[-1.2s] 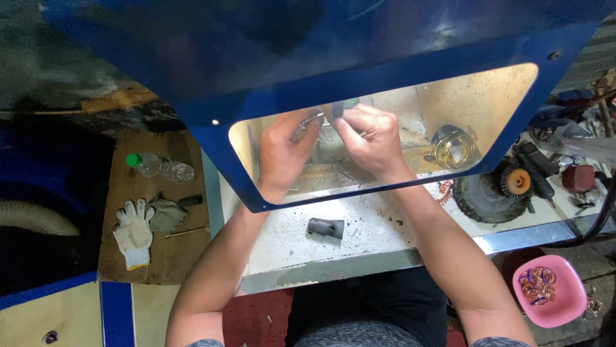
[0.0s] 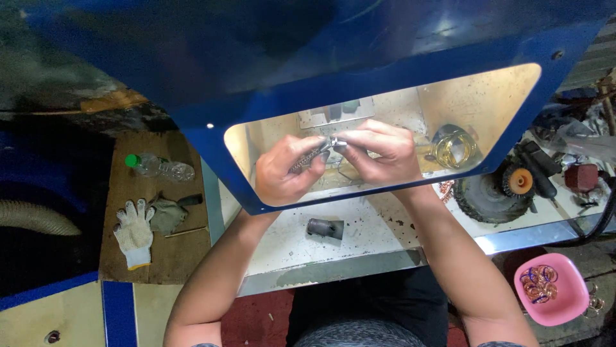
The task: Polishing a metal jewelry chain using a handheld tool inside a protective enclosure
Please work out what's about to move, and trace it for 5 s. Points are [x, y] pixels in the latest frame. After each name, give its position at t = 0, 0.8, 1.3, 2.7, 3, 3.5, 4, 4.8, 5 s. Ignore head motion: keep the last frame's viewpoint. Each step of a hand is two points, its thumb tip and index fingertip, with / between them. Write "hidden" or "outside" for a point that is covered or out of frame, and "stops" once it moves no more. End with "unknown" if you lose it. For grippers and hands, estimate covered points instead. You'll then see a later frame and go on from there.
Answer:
silver metal chain bracelet: [312, 155] [310, 128] [310, 121] [319, 156] [321, 159] [325, 155] [323, 157] [325, 164] [328, 156]
left hand: [328, 159]/[325, 142] [317, 130]/[315, 123] [320, 122]/[321, 113] [326, 145]/[329, 133] [328, 134]/[327, 123] [328, 121]/[325, 114] [326, 120]/[323, 115] [324, 149]/[323, 137] [326, 151]/[323, 138]
right hand: [338, 142]/[331, 138] [330, 126]/[324, 126] [333, 120]/[328, 122] [332, 142]/[333, 137] [335, 135]/[335, 133] [336, 125]/[339, 126] [334, 123]/[336, 126] [331, 143]/[337, 145] [329, 156]/[331, 140]

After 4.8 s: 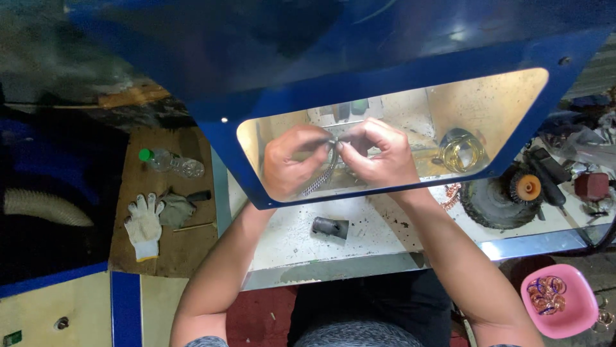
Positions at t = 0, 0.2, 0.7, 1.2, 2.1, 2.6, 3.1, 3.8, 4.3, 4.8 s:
silver metal chain bracelet: [331, 162] [334, 154] [334, 140] [335, 123] [334, 147] [340, 129] [333, 127] [334, 120] [337, 145] [338, 189]
left hand: [330, 147]/[330, 136] [332, 150]/[330, 137] [327, 140]/[325, 132] [333, 118]/[336, 115] [331, 150]/[334, 138] [331, 127]/[333, 122] [331, 130]/[328, 119] [325, 124]/[325, 116] [328, 138]/[329, 128] [328, 180]/[332, 190]
right hand: [338, 142]/[343, 144] [335, 154]/[337, 139] [343, 139]/[339, 134] [344, 122]/[344, 125] [345, 143]/[344, 155] [341, 133]/[344, 133] [340, 130]/[344, 131] [347, 119]/[351, 121] [341, 157]/[341, 150] [343, 202]/[347, 214]

